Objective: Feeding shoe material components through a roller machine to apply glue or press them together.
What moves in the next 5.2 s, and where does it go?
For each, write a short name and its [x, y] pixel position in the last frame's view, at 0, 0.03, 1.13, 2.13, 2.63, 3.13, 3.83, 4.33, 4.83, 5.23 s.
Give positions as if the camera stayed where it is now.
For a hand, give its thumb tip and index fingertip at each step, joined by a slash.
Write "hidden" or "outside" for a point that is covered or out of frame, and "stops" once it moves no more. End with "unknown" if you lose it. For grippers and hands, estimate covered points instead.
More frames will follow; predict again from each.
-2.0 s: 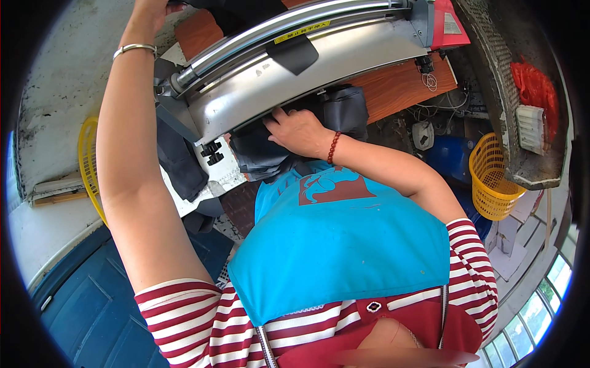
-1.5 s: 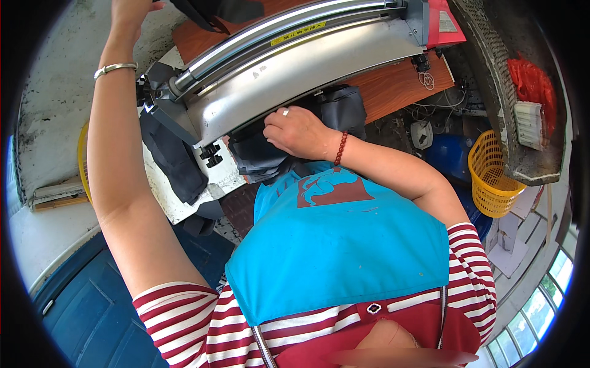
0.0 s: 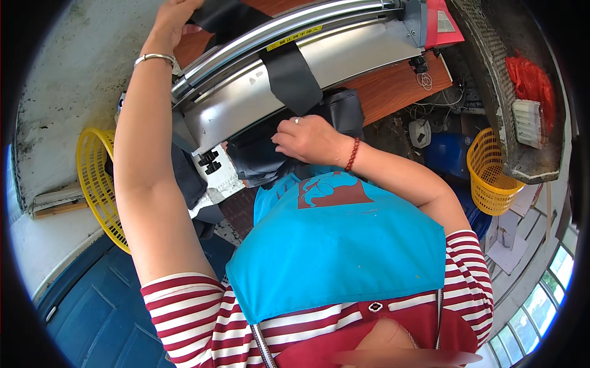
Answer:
bunch of black shoe material pieces: hidden hidden [234, 26] [231, 18] [208, 6] [123, 36] [148, 150] [160, 150] [164, 166] [164, 166]
black shoe material piece: hidden hidden [284, 100] outside outside [228, 15] [239, 25] [253, 25] [138, 39] [52, 143]
left hand: [199, 4]/[205, 6] [191, 0]/[198, 1] [225, 38]/[228, 44] [224, 13]/[216, 17] outside/[177, 1] [86, 37]/[83, 11] [169, 188]/[168, 177] [193, 200]/[188, 187] [156, 135]/[153, 124] [129, 107]/[119, 104]
right hand: [286, 143]/[285, 134] [284, 148]/[281, 137] [285, 89]/[286, 82] [289, 108]/[289, 104] [264, 5]/outside [254, 24]/[249, 10] [264, 31]/[252, 15] [261, 22]/[256, 18] [164, 16]/[165, 10] [75, 85]/[71, 83]

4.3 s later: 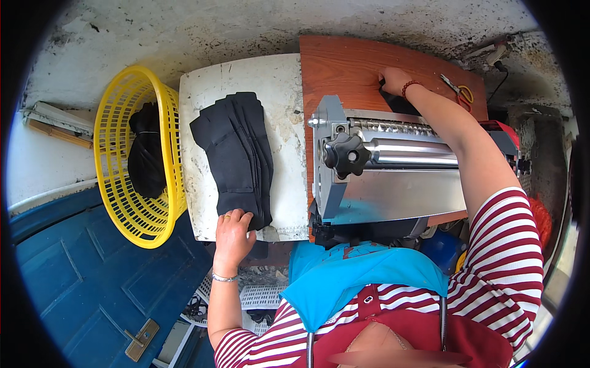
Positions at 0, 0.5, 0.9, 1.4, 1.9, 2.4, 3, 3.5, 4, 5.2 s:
bunch of black shoe material pieces: [230, 156] [242, 187] [242, 187] [242, 187] hidden hidden hidden hidden hidden hidden
black shoe material piece: [395, 98] [364, 55] [203, 134] [174, 196] [216, 186] [226, 173] [253, 187] [253, 187] [253, 187] hidden
black shoe material piece: hidden hidden hidden hidden hidden hidden hidden [357, 221] [366, 222] [419, 174]
left hand: [249, 231]/[250, 215] [264, 156]/[265, 139] [254, 102]/[241, 86] [194, 194]/[191, 185] [246, 187]/[242, 164] [238, 160]/[236, 153] [235, 160]/[239, 144] [235, 178]/[239, 166] [265, 175]/[272, 171] [427, 58]/[420, 59]
right hand: [385, 86]/[382, 79] [353, 30]/[355, 23] [278, 23]/[266, 8] [238, 76]/[225, 74] [363, 88]/[357, 81] [457, 224]/[458, 221] [391, 243]/[391, 240] [369, 225]/[370, 213] [372, 232]/[375, 229] [373, 229]/[377, 224]

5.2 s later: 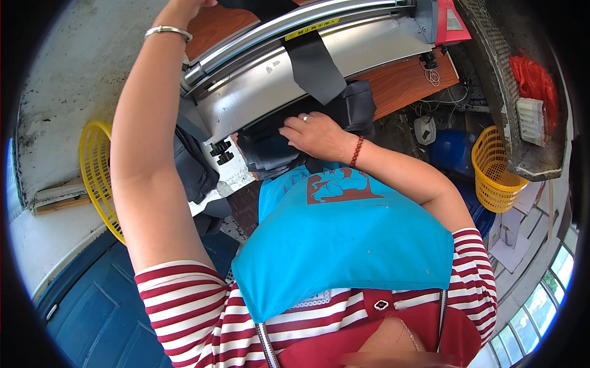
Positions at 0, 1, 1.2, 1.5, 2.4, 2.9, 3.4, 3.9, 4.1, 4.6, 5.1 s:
black shoe material piece: hidden [302, 82] [307, 77] [296, 61] hidden hidden hidden hidden hidden hidden hidden
black shoe material piece: hidden hidden hidden hidden [282, 133] [306, 79] [295, 54] hidden hidden hidden hidden
black shoe material piece: hidden hidden hidden hidden hidden hidden hidden [284, 120] [303, 88] [304, 61] hidden
bunch of black shoe material pieces: hidden hidden hidden hidden [199, 17] [249, 12] [245, 13] [230, 9] [203, 14] [241, 15] [224, 8]
left hand: outside [249, 23]/[242, 33] [255, 23]/[244, 35] outside outside [259, 18]/[253, 31] outside outside [246, 20]/[245, 24] outside/[226, 1] outside
right hand: [293, 137]/[291, 130] [300, 59]/[303, 52] [306, 53]/[310, 50] [301, 120]/[302, 115] [297, 122]/[298, 115] [301, 51]/[306, 46] [286, 137]/[286, 132] [302, 116]/[302, 108] [304, 67]/[305, 64] [301, 125]/[299, 119] [286, 142]/[288, 140]

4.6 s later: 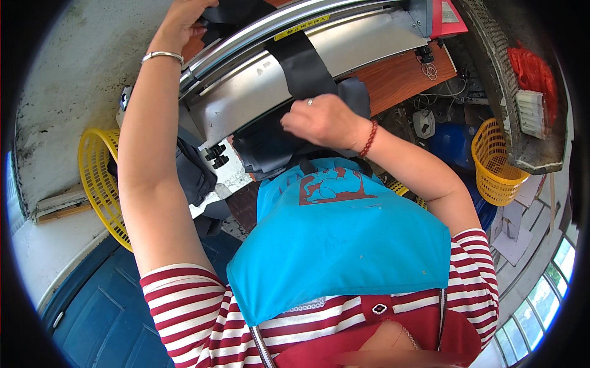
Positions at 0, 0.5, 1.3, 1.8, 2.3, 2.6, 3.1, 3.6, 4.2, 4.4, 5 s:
black shoe material piece: hidden [266, 139] [299, 74] [291, 41] hidden hidden hidden hidden hidden hidden hidden
black shoe material piece: hidden hidden hidden hidden [294, 92] [293, 76] [306, 51] hidden hidden hidden hidden
black shoe material piece: hidden hidden hidden hidden hidden hidden hidden [264, 138] [291, 106] [292, 88] [294, 71]
bunch of black shoe material pieces: [230, 17] [211, 11] [228, 18] [220, 9] [178, 32] [234, 14] [227, 10] [195, 3] [188, 2] [224, 3] [237, 16]
left hand: [212, 1]/[214, 3] outside [236, 24]/[235, 31] outside outside [240, 23]/[240, 31] outside outside outside [204, 7]/[217, 3] [229, 10]/[225, 18]
right hand: [295, 126]/[293, 119] [281, 142]/[283, 140] [308, 58]/[311, 52] [282, 141]/[278, 133] [298, 84]/[295, 68] [291, 58]/[295, 48] [312, 95]/[311, 90] [275, 131]/[271, 121] [298, 98]/[297, 85] [293, 68]/[294, 63] [315, 81]/[315, 76]

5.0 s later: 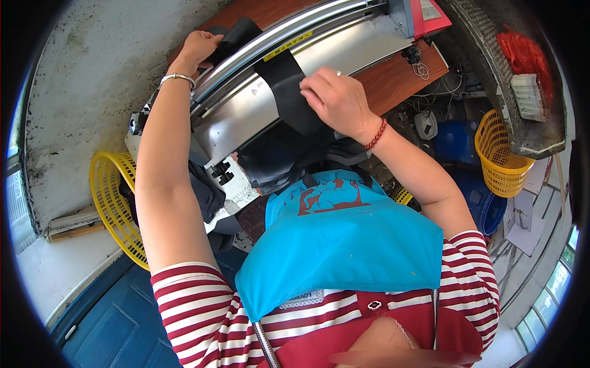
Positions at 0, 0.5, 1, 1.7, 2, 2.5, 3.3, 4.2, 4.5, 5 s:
black shoe material piece: hidden [269, 150] [285, 102] [270, 69] hidden hidden hidden hidden hidden hidden
bunch of black shoe material pieces: [230, 39] [196, 24] [179, 40] [208, 20] [147, 36] [111, 152] [194, 186] stops
black shoe material piece: hidden hidden hidden hidden hidden hidden [273, 155] [288, 84] [297, 73] [197, 32]
left hand: [222, 35]/[219, 42] [122, 10]/[128, 4] [211, 37]/[220, 38] [161, 12]/[160, 10] [85, 40]/[76, 28] [120, 169]/[103, 142] [212, 211]/[208, 203] [238, 42]/[237, 48] [193, 13]/[190, 18] [165, 12]/[166, 16]
right hand: [306, 95]/[306, 90] [283, 151]/[284, 148] [280, 86]/[282, 79] [318, 111]/[318, 106] [312, 138]/[312, 133] [311, 146]/[311, 142] [284, 152]/[279, 139] [293, 72]/[296, 64] [308, 147]/[301, 136] [310, 149]/[306, 140]

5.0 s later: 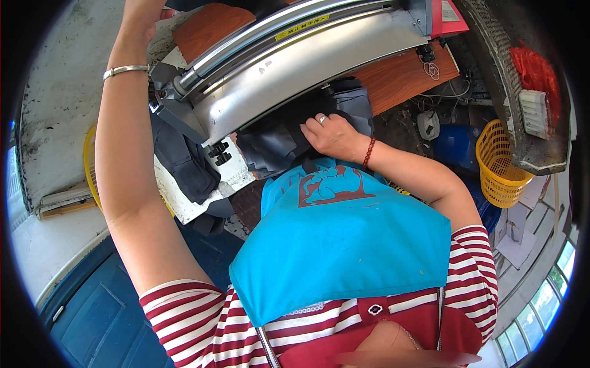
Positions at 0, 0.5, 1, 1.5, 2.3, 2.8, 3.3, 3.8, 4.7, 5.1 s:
black shoe material piece: [207, 5] [222, 15] [231, 19] hidden hidden hidden hidden hidden hidden hidden
black shoe material piece: hidden [268, 138] [291, 86] [297, 69] [218, 22] hidden hidden hidden hidden hidden
black shoe material piece: hidden hidden hidden hidden [267, 141] [292, 94] [298, 64] [213, 13] hidden hidden
black shoe material piece: hidden hidden hidden hidden hidden hidden hidden [269, 139] [295, 80] [289, 65]
left hand: outside outside [244, 22]/[233, 38] [208, 3]/[210, 1] [199, 4]/outside [244, 23]/[234, 39] [218, 12]/[219, 9] outside [241, 24]/[239, 36] outside
right hand: [312, 135]/[309, 127] [283, 143]/[282, 135] [287, 64]/[292, 61] [291, 140]/[292, 134] [280, 143]/[284, 142] [296, 80]/[300, 70] [300, 118]/[297, 111] [286, 139]/[289, 137] [299, 57]/[299, 51] [287, 130]/[279, 117]

